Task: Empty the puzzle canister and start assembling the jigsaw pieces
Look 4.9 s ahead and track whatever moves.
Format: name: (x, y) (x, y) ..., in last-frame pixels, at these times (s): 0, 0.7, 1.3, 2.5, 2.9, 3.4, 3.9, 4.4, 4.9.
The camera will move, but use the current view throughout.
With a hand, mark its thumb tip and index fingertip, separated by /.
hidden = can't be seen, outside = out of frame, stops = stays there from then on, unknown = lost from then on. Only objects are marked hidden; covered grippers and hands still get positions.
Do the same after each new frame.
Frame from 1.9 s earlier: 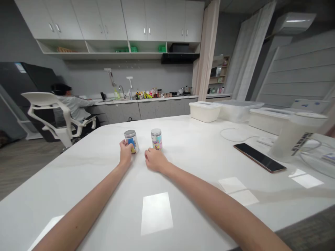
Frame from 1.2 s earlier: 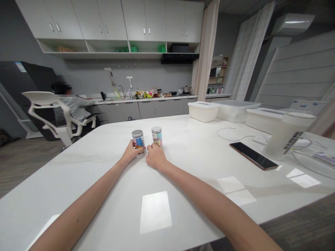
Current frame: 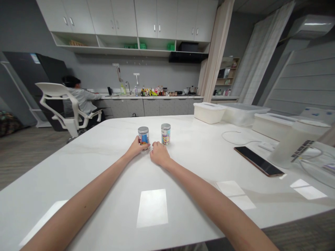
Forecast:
blue and yellow puzzle canister: (144, 137) (144, 136) (144, 136) (152, 144) (152, 147) stops
silver canister lid: (143, 129) (144, 128) (143, 128) (156, 132) (158, 135) stops
left hand: (149, 144)/(144, 139) (150, 144)/(144, 139) (150, 145)/(145, 139) (151, 148)/(155, 150) (156, 150)/(158, 151) (152, 150)/(157, 151) (154, 150)/(157, 151) (155, 150)/(159, 150) (152, 147)/(159, 146)
right hand: (152, 150)/(153, 146) (152, 150)/(152, 145) (152, 150)/(153, 144) (155, 136)/(157, 132) (158, 133)/(158, 138) stops

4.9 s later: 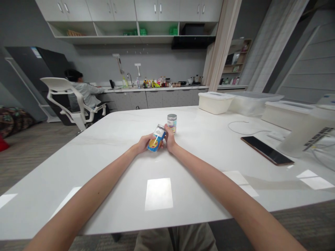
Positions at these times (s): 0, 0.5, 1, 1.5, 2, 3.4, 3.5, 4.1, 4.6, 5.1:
silver canister lid: (162, 128) (162, 129) (167, 126) (165, 126) (166, 127) (168, 129) (168, 129) hidden hidden (165, 134)
left hand: (157, 137)/(164, 137) (161, 140)/(163, 139) (158, 141)/(162, 140) (164, 138)/(164, 136) (166, 140)/(165, 132) (167, 145)/(167, 139) (167, 145)/(167, 139) (167, 145)/(168, 137) (163, 144)/(162, 137) (163, 141)/(161, 137)
right hand: (165, 123)/(161, 130) (162, 124)/(163, 128) (170, 122)/(167, 125) (169, 123)/(165, 124) (170, 123)/(165, 124) (170, 123)/(164, 127) (170, 123)/(163, 128) unknown

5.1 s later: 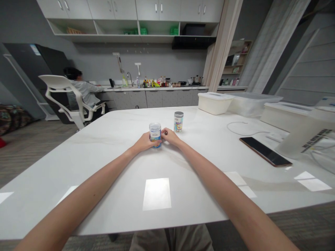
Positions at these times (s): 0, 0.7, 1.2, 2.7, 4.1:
pastel puzzle canister: (178, 122) (178, 122) (179, 122) (190, 121) (190, 121)
right hand: (161, 135)/(162, 135) (164, 136)/(162, 133) (174, 126)/(185, 120) (170, 136)/(168, 131) (165, 124)/(157, 132)

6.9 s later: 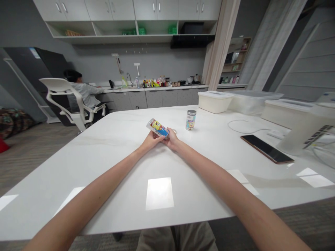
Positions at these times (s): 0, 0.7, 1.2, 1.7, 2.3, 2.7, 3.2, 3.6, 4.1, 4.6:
blue and yellow puzzle canister: (158, 129) (156, 128) (155, 125) (155, 126) (154, 125) (153, 125) (150, 122) (150, 123) (145, 123) (149, 123)
pile of jigsaw pieces: hidden (163, 139) (163, 137) (163, 142) (161, 145) (161, 147) stops
left hand: (163, 134)/(160, 127) (161, 132)/(157, 127) (159, 130)/(155, 125) (160, 130)/(155, 126) (159, 129)/(154, 125) (158, 129)/(154, 125) (155, 127)/(153, 125) (153, 126)/(152, 125) (143, 123)/(152, 127) (146, 123)/(153, 127)
right hand: (166, 128)/(161, 128) (163, 129)/(156, 130) (163, 129)/(156, 130) (162, 130)/(156, 131) (160, 131)/(155, 132) (161, 130)/(154, 132) (160, 129)/(155, 131) (160, 130)/(155, 132) (160, 134)/(157, 134) (157, 140)/(156, 135)

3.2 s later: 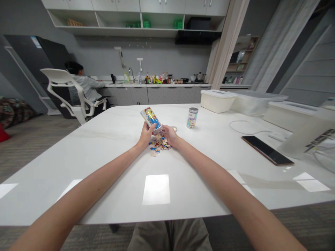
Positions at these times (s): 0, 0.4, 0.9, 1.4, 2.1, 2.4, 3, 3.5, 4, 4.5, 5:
left hand: (156, 125)/(154, 122) (154, 124)/(154, 122) (145, 120)/(153, 124) stops
right hand: (162, 126)/(156, 129) (161, 128)/(156, 129) (161, 132)/(157, 132) (158, 138)/(157, 133) (156, 133)/(158, 130) (161, 134)/(159, 133) (160, 143)/(156, 138) (158, 137)/(158, 134) (164, 138)/(159, 133) (162, 140)/(159, 133) (158, 137)/(159, 133)

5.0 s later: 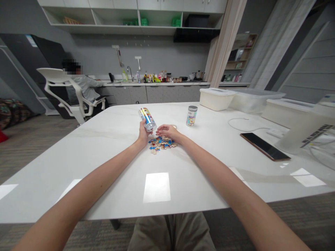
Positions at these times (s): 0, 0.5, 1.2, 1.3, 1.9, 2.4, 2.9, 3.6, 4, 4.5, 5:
blue and yellow puzzle canister: (148, 119) (148, 120) (148, 120) (148, 121) (154, 121) (159, 124) (161, 124) (163, 125) stops
left hand: (145, 118)/(150, 121) (145, 117)/(150, 122) (145, 117)/(151, 122) (145, 118)/(151, 122) (149, 119)/(156, 123) (153, 120)/(157, 129) (150, 119)/(155, 131) (154, 122)/(157, 120) (155, 124)/(158, 121) (156, 126)/(157, 125) (157, 126)/(158, 125)
right hand: (158, 135)/(159, 131) (165, 139)/(157, 134) (160, 135)/(159, 130) (160, 136)/(159, 130) (157, 134)/(158, 123) (160, 130)/(159, 119) (157, 129)/(163, 121) (161, 128)/(165, 121) (160, 129)/(165, 122) (161, 130)/(164, 123) (164, 129)/(164, 121)

